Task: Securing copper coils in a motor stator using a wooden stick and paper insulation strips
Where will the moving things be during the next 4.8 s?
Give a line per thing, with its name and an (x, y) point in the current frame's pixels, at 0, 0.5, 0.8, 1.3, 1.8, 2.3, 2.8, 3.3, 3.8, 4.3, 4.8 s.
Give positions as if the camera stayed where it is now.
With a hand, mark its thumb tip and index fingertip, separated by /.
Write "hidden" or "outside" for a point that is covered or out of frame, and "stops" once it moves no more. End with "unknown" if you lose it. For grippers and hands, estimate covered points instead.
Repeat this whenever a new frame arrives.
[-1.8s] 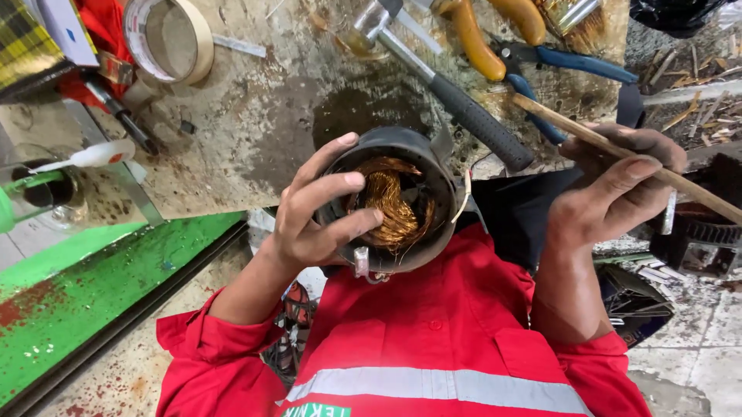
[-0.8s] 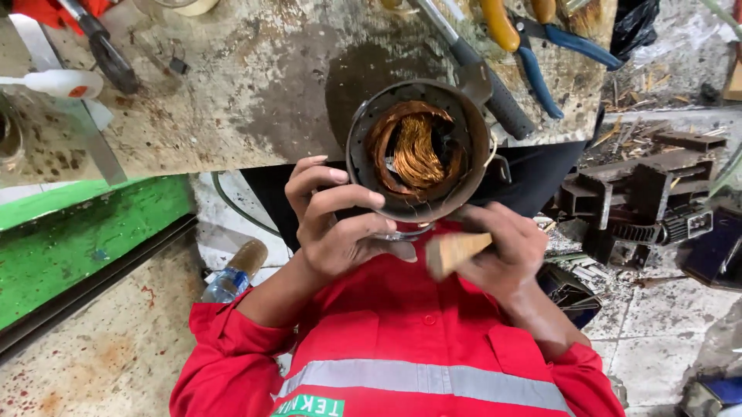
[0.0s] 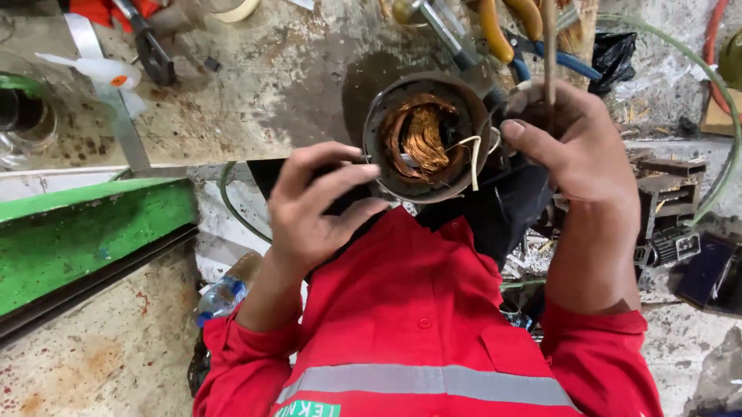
motor stator with copper coils: (427, 139) (421, 132) (423, 136) (423, 138) (424, 134) (423, 134) (418, 106) (440, 107) (421, 102) (421, 100) (423, 92)
long wooden stick: (550, 52) (631, 258) (609, 180) (615, 131) (622, 74) (549, 51) (518, 30) (545, 44) (637, 181) (537, 52) (627, 155)
left hand: (382, 198)/(371, 168) (370, 168)/(368, 167) (358, 172)/(359, 164) (364, 122)/(375, 106) (412, 175)/(386, 86) (428, 194)/(363, 92) (428, 171)/(431, 155) (461, 132)/(438, 135) (409, 140)/(405, 89) (449, 176)/(355, 61) (444, 154)/outside
right hand: (506, 130)/(510, 114) (504, 205)/(521, 217) (432, 198)/(485, 183) (514, 151)/(545, 146) (527, 146)/(523, 126) (497, 125)/(505, 117) (491, 91)/(505, 77) (532, 102)/(535, 91) (716, 193)/(708, 178) (496, 160)/(509, 122) (689, 137)/(641, 130)

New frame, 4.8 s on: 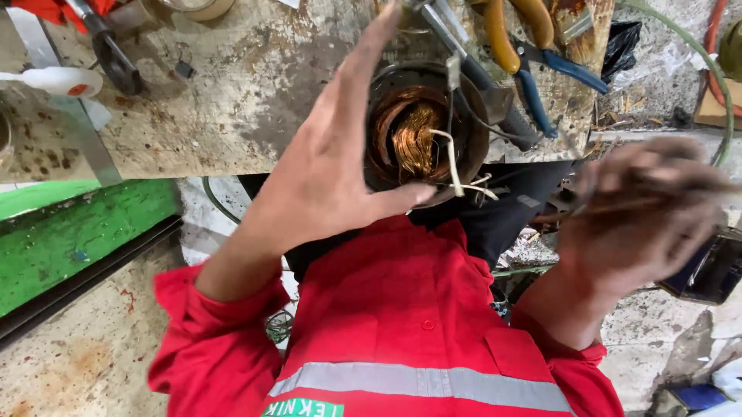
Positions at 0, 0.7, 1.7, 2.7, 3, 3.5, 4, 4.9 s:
motor stator with copper coils: (424, 133) (405, 108) (377, 118) (412, 131) (408, 131) (412, 127) (418, 121) (419, 125)
long wooden stick: (638, 204) (569, 75) (495, 59) (540, 64) (386, 73) (336, 75) (331, 89) (499, 51)
left hand: (444, 192)/(377, 22) (399, 181)/(284, 5) (367, 180)/(348, 132) (367, 129)/(283, 60) (419, 215)/(328, 147) (432, 191)/(389, 111) (414, 197)/(390, 146) (421, 235)/(434, 91)
right hand: (707, 195)/(655, 178) (478, 184)/(473, 162) (426, 138)/(441, 124) (480, 126)/(498, 93) (431, 143)/(448, 105) (438, 130)/(443, 97) (405, 164)/(448, 111) (496, 127)/(490, 116)

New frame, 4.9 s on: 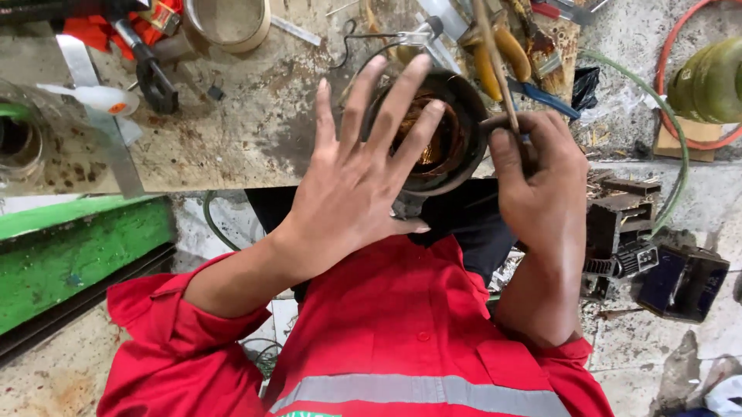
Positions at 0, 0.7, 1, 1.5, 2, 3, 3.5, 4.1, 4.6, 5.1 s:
long wooden stick: (496, 67) (477, 56) stops
left hand: (429, 234)/(444, 100) (447, 231)/(435, 114) (444, 223)/(435, 123) (440, 192)/(430, 145) (444, 221)/(404, 117) (434, 237)/(368, 115) (367, 139)/(356, 105) (370, 136)/(364, 102) (369, 117)/(354, 88) (374, 135)/(359, 93)
right hand: (495, 130)/(489, 123) (452, 149)/(460, 122) (399, 183)/(426, 119) (398, 187)/(427, 147) (413, 124)/(427, 128) (403, 137)/(411, 109) (406, 128)/(436, 46) (415, 118)/(446, 45) (400, 192)/(395, 124) (401, 202)/(399, 126)

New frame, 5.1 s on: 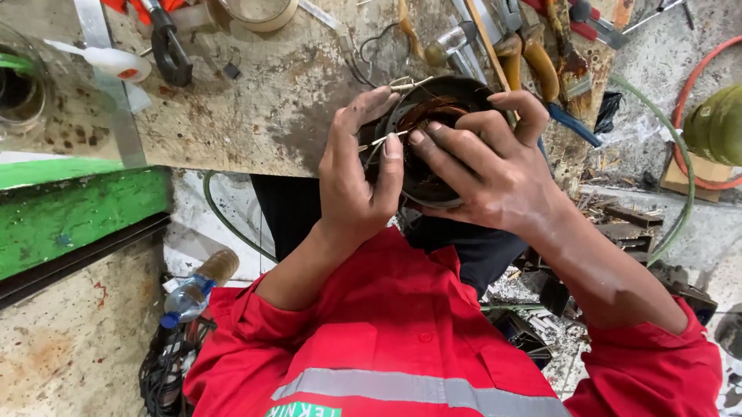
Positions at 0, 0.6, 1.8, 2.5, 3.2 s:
motor stator with copper coils: (443, 139) (452, 149) (467, 149) (455, 143) (459, 145)
long wooden stick: (495, 64) (495, 64) (495, 64) (521, 75) (527, 72)
left hand: (390, 140)/(381, 95) (398, 125)/(393, 94) (427, 127)/(406, 102) (469, 203)/(456, 148) (461, 220)/(438, 148)
right hand: (408, 211)/(417, 133) (423, 218)/(471, 149) (423, 202)/(466, 169) (538, 139)/(540, 122) (444, 222)/(454, 147)

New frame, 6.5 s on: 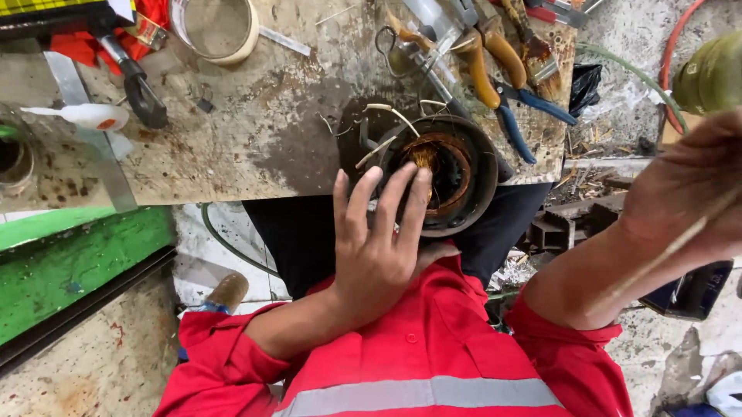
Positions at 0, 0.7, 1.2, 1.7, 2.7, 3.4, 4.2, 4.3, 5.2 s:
long wooden stick: (670, 248) (586, 191) (596, 209) (591, 224) (595, 170) (510, 283) (515, 286) (518, 288) (627, 217)
left hand: (462, 248)/(427, 177) (436, 202)/(435, 176) (448, 212)/(437, 177) (446, 228)/(438, 176) (446, 210)/(433, 175) (427, 200)/(435, 181) (448, 226)/(433, 186) (445, 214)/(434, 188) (449, 201)/(442, 188)
right hand: (731, 135)/(703, 171) (569, 193)/(546, 167) (547, 196)/(515, 186) (501, 184)/(486, 181) (507, 159)/(484, 155) (454, 217)/(442, 205) (467, 223)/(447, 207) (474, 230)/(452, 209) (708, 269)/(678, 224)

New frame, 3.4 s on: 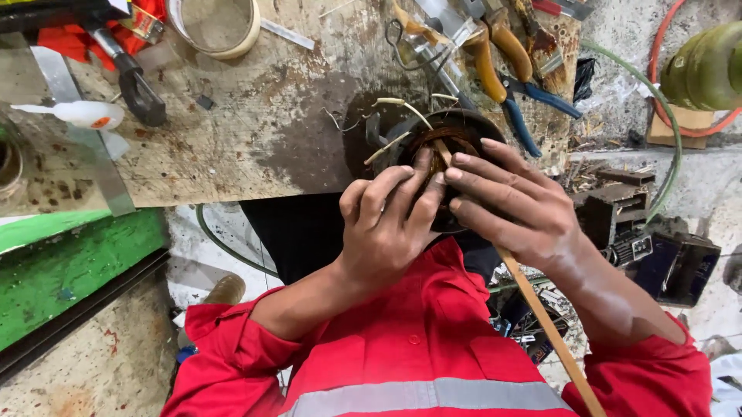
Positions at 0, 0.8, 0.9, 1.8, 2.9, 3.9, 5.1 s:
motor stator with copper coils: (446, 168) (448, 168) (451, 170) (456, 170) (486, 190) (516, 187) (526, 181)
long wooden stick: (522, 281) (525, 284) (527, 285) (629, 211) (570, 188) (570, 188) (641, 224)
left hand: (434, 199)/(440, 180) (456, 225)/(439, 184) (452, 213)/(439, 186) (455, 199)/(448, 186) (457, 230)/(429, 132) (510, 219)/(481, 127) (491, 208)/(486, 113)
right hand: (462, 215)/(450, 204) (475, 221)/(454, 205) (481, 228)/(458, 207) (711, 261)/(681, 217) (557, 169)/(524, 139) (570, 160)/(536, 135) (617, 198)/(591, 170)

